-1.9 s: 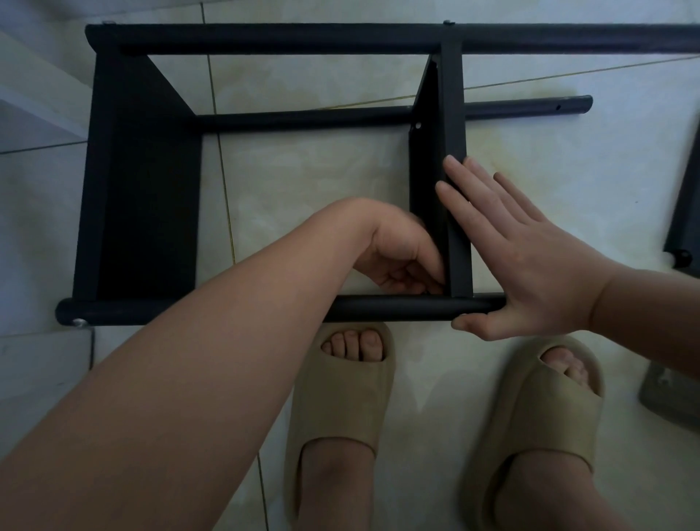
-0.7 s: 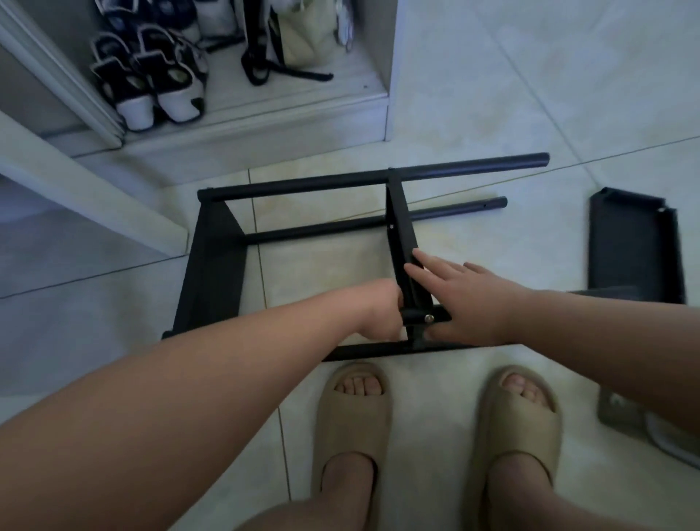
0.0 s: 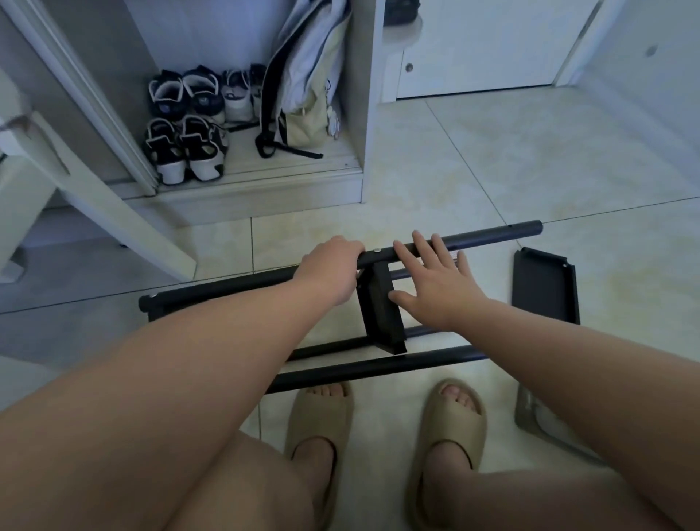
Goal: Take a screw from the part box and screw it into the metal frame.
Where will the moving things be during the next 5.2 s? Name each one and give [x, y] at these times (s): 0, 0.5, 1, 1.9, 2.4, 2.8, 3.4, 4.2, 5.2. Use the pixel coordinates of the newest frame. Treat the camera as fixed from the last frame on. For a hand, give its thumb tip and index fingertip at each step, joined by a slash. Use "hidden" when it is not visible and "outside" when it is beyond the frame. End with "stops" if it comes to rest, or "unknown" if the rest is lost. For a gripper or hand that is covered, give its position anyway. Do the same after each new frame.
black metal rack frame: [378, 301] [366, 273] [370, 276] stops
left hand: [348, 268]/[359, 264] [334, 232]/[348, 217] [367, 263]/[357, 277] [378, 270]/[367, 276] [370, 273]/[363, 283] [429, 283]/[426, 258] [557, 394]/[551, 364] [542, 403]/[533, 396] [528, 380]/[506, 372]
right hand: [389, 286]/[397, 237] [369, 241]/[379, 213] [394, 302]/[395, 291] [404, 285]/[406, 286] [413, 285]/[412, 283] [532, 334]/[521, 291] [607, 420]/[591, 387] [582, 417]/[579, 408] [588, 368]/[588, 367]

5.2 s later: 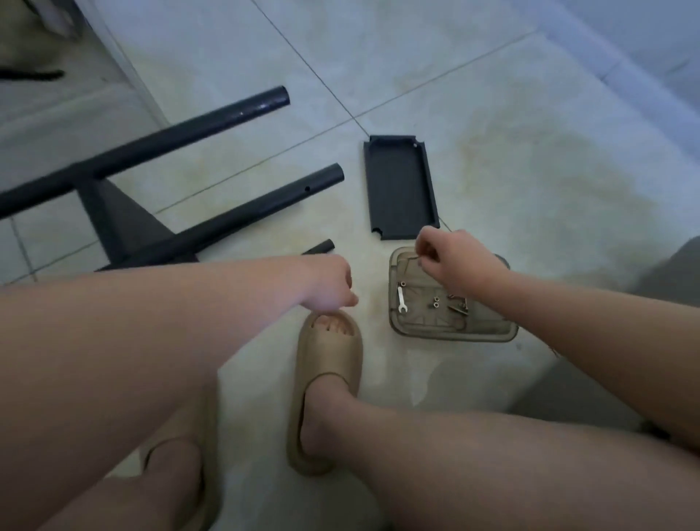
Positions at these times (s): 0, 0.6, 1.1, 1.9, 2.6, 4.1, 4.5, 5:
black metal rack frame: [126, 230] [126, 230] [126, 230] [139, 244] [142, 240] [161, 249] stops
silver screw: [413, 258] [124, 257] [108, 281] [105, 279] hidden hidden [112, 274] [112, 274]
left hand: [357, 295]/[342, 292] [30, 288]/[34, 294] [34, 240]/[56, 256] [117, 242]/[111, 261] [119, 241]/[109, 257] [146, 210]/[135, 169] [366, 227]/[374, 185] [395, 283]/[388, 276]
right hand: [424, 255]/[424, 254] [152, 257]/[137, 262] [136, 277]/[126, 278] [131, 282]/[117, 286] [134, 281]/[122, 282] [241, 266]/[242, 229] [423, 292]/[417, 243] [436, 307]/[427, 285]

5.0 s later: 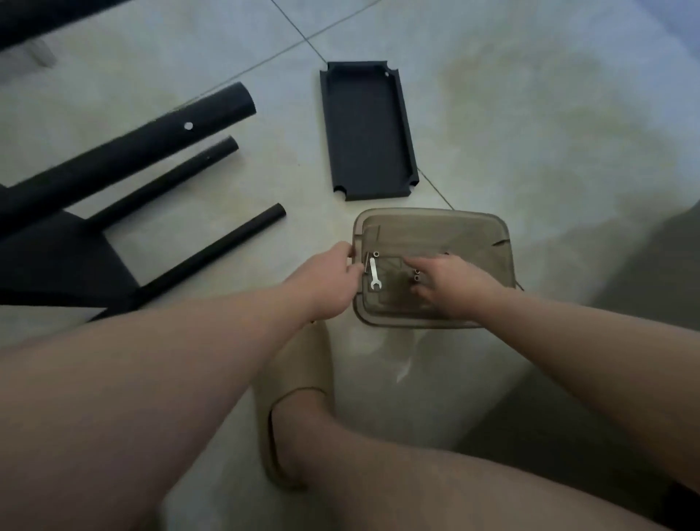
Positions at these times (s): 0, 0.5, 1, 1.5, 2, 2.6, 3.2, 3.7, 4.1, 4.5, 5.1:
black metal rack frame: [49, 257] [49, 257] [49, 257] [49, 257] [49, 257] [49, 257] [20, 227] [49, 244] [46, 250] [48, 260] [32, 265]
small silver nut: hidden hidden hidden [329, 204] hidden hidden hidden hidden hidden hidden outside
left hand: [359, 260]/[353, 251] [359, 261]/[357, 271] [357, 259]/[346, 263] [201, 236]/[213, 255] outside outside outside outside outside outside outside
right hand: [413, 285]/[402, 258] [420, 275]/[412, 272] [410, 276]/[413, 270] [338, 211]/[328, 203] unknown

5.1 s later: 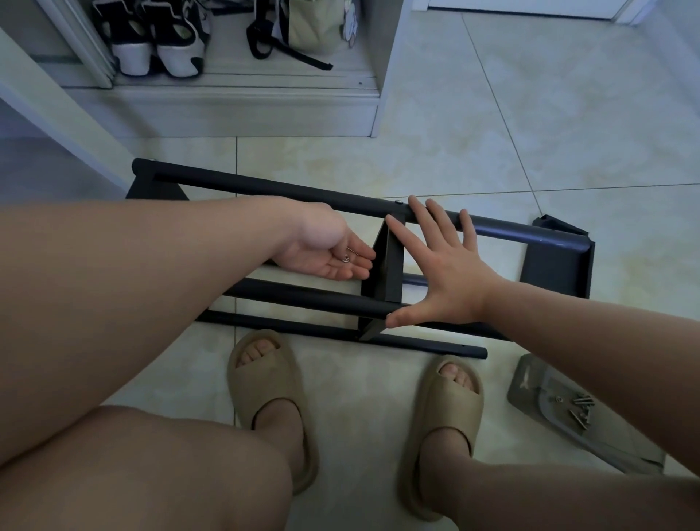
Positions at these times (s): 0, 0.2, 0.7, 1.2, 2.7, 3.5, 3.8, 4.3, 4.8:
left hand: [338, 258]/[372, 260] [357, 258]/[373, 260] [369, 252]/[369, 261] [363, 265]/[368, 264] [380, 302]/[386, 302] [385, 299]/[388, 303] [378, 300]/[386, 302] stops

